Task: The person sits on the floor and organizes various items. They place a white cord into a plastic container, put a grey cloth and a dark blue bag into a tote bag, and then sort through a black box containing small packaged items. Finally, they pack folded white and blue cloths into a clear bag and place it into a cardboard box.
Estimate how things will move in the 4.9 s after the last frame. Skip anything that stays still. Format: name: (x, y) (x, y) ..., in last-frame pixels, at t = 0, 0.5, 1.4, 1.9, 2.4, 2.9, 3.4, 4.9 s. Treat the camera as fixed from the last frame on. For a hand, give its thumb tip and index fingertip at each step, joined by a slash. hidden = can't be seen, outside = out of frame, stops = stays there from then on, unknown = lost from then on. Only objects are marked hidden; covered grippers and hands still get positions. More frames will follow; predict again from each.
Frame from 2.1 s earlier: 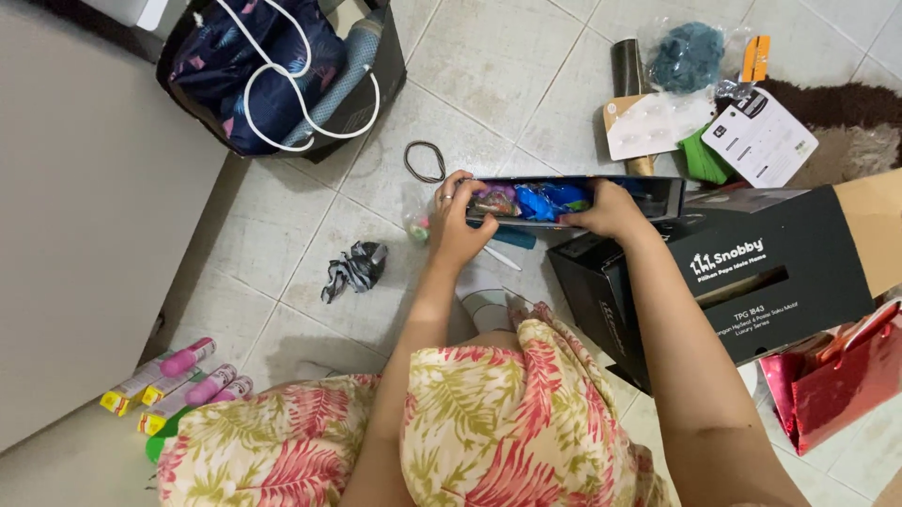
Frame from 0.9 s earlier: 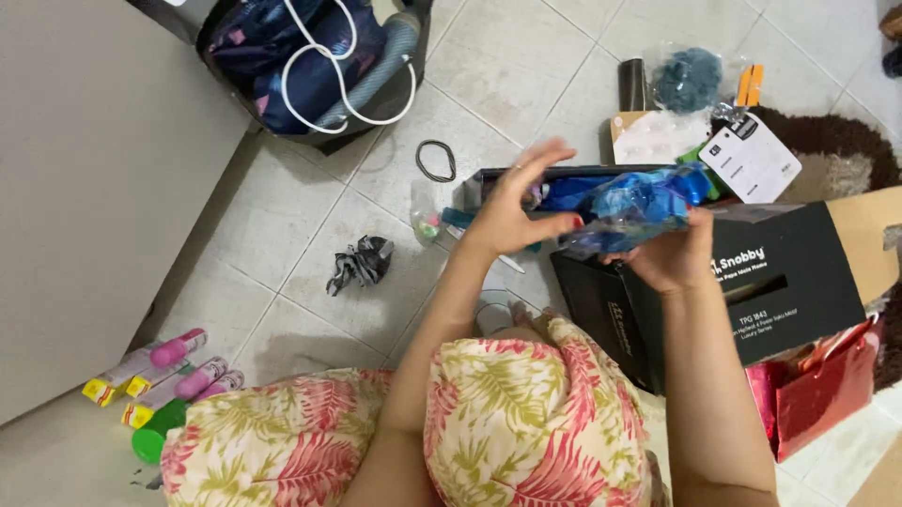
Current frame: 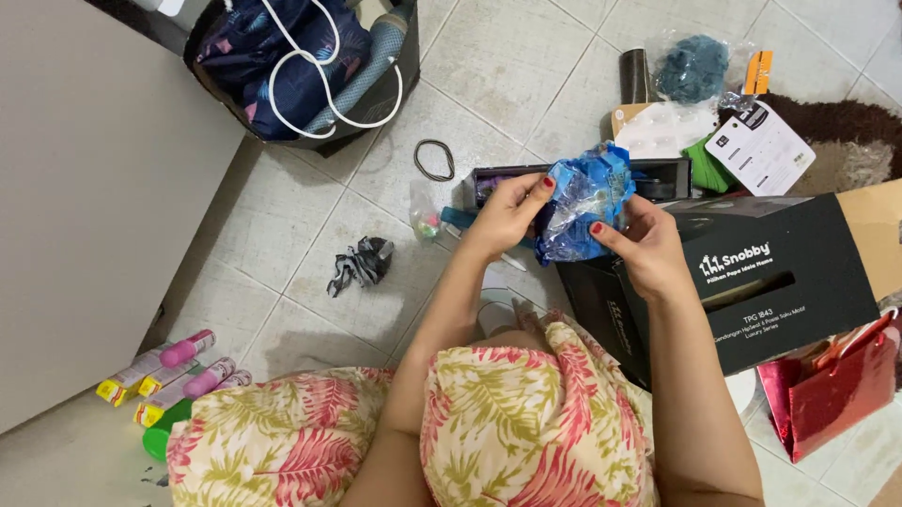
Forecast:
blue plastic packet of tablets: (582, 206) (585, 202) (590, 201) (607, 202) (579, 203) (573, 222) (574, 227) (563, 219)
left hand: (548, 181)/(560, 198) (559, 230)/(567, 176) (562, 227)/(568, 191) (561, 240)/(573, 194) (527, 200)/(565, 186) (555, 251)/(562, 201) (553, 245)/(564, 205) (538, 210)/(539, 174)
right hand: (591, 229)/(594, 198) (582, 238)/(607, 193) (595, 230)/(611, 187) (621, 227)/(622, 191) (576, 238)/(581, 224) (609, 227)/(618, 178) (609, 243)/(627, 193) (591, 217)/(600, 189)

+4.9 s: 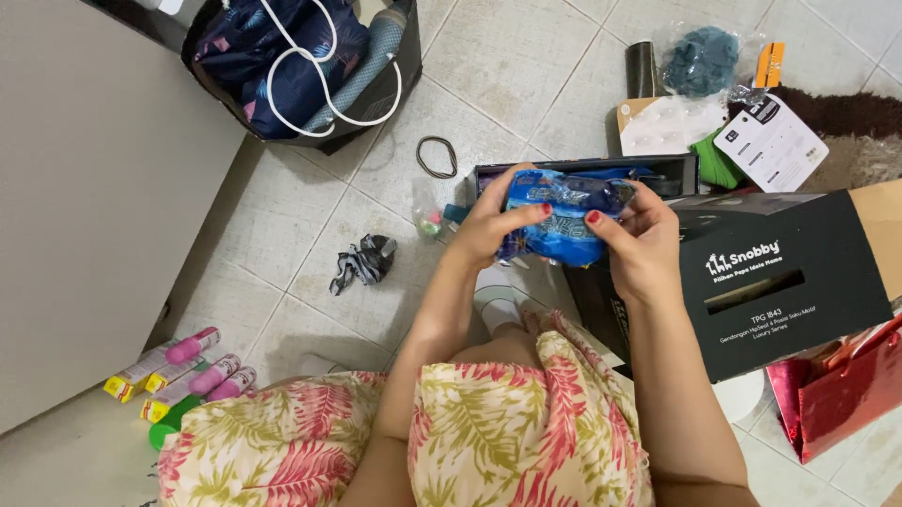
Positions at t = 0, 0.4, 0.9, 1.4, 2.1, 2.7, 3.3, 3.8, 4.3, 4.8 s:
blue plastic packet of tablets: (564, 217) (566, 208) (580, 210) (600, 215) (583, 206) (583, 200) (568, 208) (614, 209) (621, 213) (634, 206)
round blue tablet: hidden (530, 226) (541, 219) (504, 193) (518, 191) (535, 190) (525, 192) (515, 193) (544, 227) (543, 196)
left hand: (538, 207)/(540, 169) (523, 192)/(545, 171) (520, 165)/(547, 166) (507, 165)/(540, 160) (558, 206)/(543, 184) (555, 205)/(559, 183) (481, 159)/(488, 158) (571, 203)/(543, 184) (567, 239)/(560, 227) (550, 203)/(567, 176)
right hand: (592, 215)/(601, 185) (614, 191)/(611, 171) (601, 212)/(578, 189) (660, 213)/(579, 185) (588, 228)/(595, 191) (562, 230)/(575, 199) (580, 239)/(590, 194) (639, 232)/(611, 170) (657, 227)/(628, 172) (669, 229)/(645, 171)

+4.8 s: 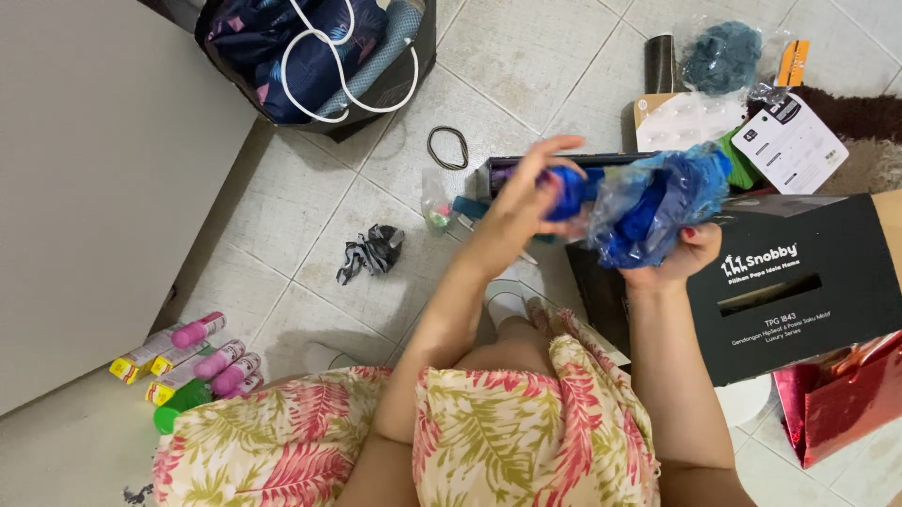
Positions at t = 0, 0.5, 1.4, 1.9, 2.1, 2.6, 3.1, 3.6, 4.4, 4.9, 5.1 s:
blue plastic packet of tablets: (654, 206) (569, 175) (546, 216) (505, 202) (501, 199) (497, 198) (503, 185) (476, 166) (492, 167) (577, 199) (581, 206)
round blue tablet: (562, 193) hidden hidden (620, 152) (616, 160) (611, 168) (598, 191) (660, 184) (710, 259) (728, 271) (728, 271)
left hand: (570, 201)/(588, 173) (510, 187)/(521, 134) (490, 201)/(555, 137) (455, 189)/(522, 119) (447, 188)/(513, 114) (445, 188)/(509, 112) (447, 178)/(486, 122) (429, 166)/(450, 127) (452, 161)/(474, 141) (512, 165)/(550, 134) (564, 208)/(569, 147)
right hand: (690, 232)/(668, 171) (578, 217)/(592, 184) (551, 189)/(554, 168) (632, 165)/(638, 140) (615, 179)/(637, 140) (618, 182)/(625, 155) (610, 204)/(615, 155) (671, 194)/(679, 155) (725, 266)/(731, 248) (615, 230)/(629, 174) (611, 218)/(624, 178)

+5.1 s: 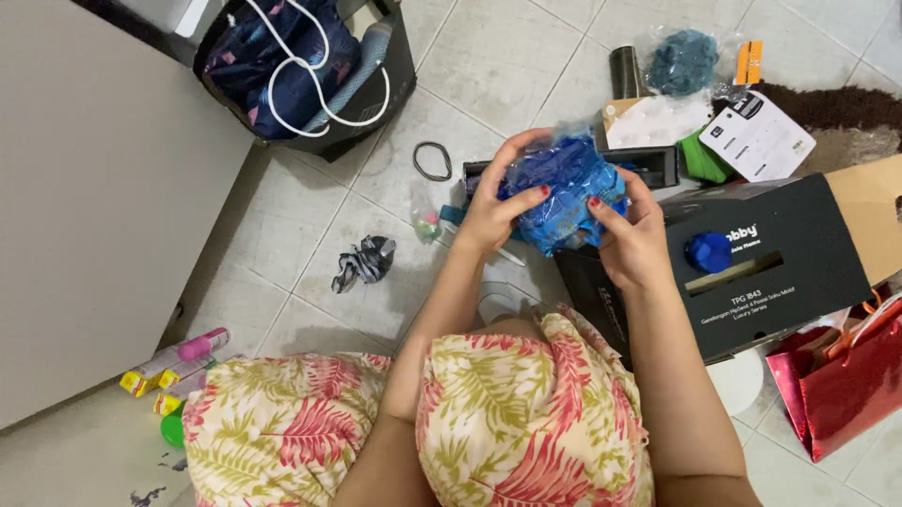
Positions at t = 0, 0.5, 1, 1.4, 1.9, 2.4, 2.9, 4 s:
blue plastic packet of tablets: (562, 193) (567, 199) (506, 203) (557, 153) (732, 172) (727, 192) (715, 192) (525, 214)
pink and purple packet: hidden hidden hidden hidden (513, 179) (513, 147) (434, 125) (430, 135)
left hand: (545, 193)/(546, 139) (544, 184)/(539, 191) (507, 193)/(500, 174) (510, 155)/(508, 126) (517, 224)/(507, 201) (497, 181)/(492, 176) (426, 160)/(418, 148) (432, 179)/(427, 160)
right hand: (591, 203)/(601, 167) (577, 204)/(602, 166) (518, 206)/(539, 180) (563, 148)/(567, 99) (738, 160)/(764, 130) (737, 185)/(751, 158) (714, 188)/(735, 149) (544, 215)/(521, 195)

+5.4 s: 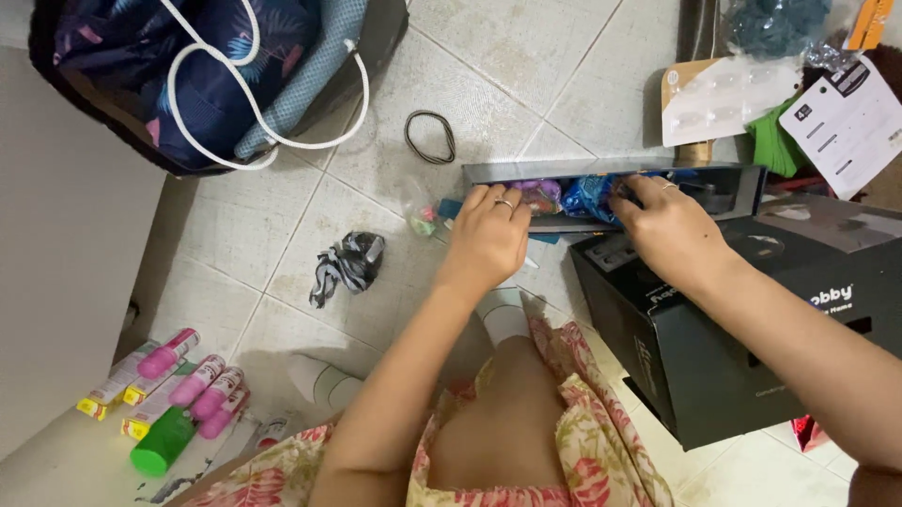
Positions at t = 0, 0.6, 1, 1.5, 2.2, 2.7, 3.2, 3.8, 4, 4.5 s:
blue plastic packet of tablets: (595, 199) (599, 193) (591, 180) (591, 180) (591, 180) (591, 180) (591, 180) (591, 180) (591, 180) hidden
pink and purple packet: (533, 196) (515, 186) stops
small clear bag of colored balls: (421, 215) (421, 215) (413, 221) (421, 206) (618, 159) (704, 177) (692, 181) hidden hidden hidden
white and purple toothbrush: (528, 261) (528, 261) (528, 261) (481, 238) (821, 265) (892, 291) (859, 264) (563, 223) (561, 209) (561, 209)
teal toothbrush case: (451, 210) (451, 210) (451, 210) (480, 222) outside outside outside (652, 213) (671, 230) (538, 278)
left hand: (522, 223)/(522, 211) (569, 242)/(571, 237) (396, 179)/(389, 168) (421, 203)/(388, 181) (620, 200)/(604, 117) (668, 189)/(674, 175) (675, 224)/(659, 198) (485, 205)/(481, 187) (494, 210)/(487, 191) (523, 215)/(514, 177)
right hand: (636, 221)/(619, 198) (627, 219)/(601, 195) (605, 272)/(579, 242) (501, 237)/(510, 214) (770, 303)/(803, 292) (835, 310)/(876, 306) (827, 291)/(867, 280) (612, 195)/(609, 148) (654, 189)/(652, 134) (609, 187)/(608, 166)

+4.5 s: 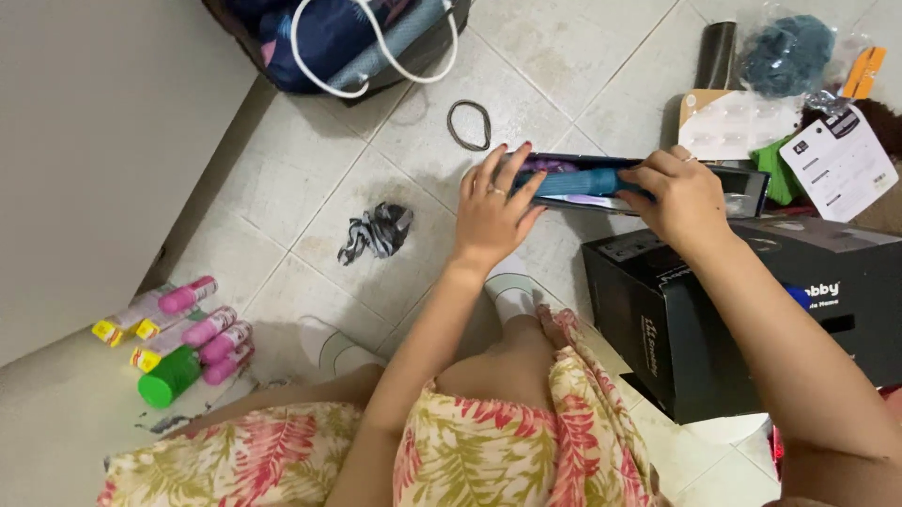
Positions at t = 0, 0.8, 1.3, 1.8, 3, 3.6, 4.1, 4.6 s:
narrow open black box: (627, 187) (606, 188) (639, 180) stops
teal toothbrush case: (578, 183) (543, 229) stops
grey striped cloth: (376, 232) (352, 237) (462, 178) (513, 176) (498, 171) outside outside outside
left hand: (544, 210)/(543, 173) (433, 239)/(382, 194) (466, 194)/(462, 160) (516, 179)/(497, 133) (511, 199)/(500, 145) (406, 30)/outside (402, 31)/outside (398, 42)/outside
right hand: (624, 200)/(625, 180) (603, 220)/(619, 143) (549, 191)/(554, 134) (561, 171)/(555, 140) (504, 213)/(527, 147) outside outside outside

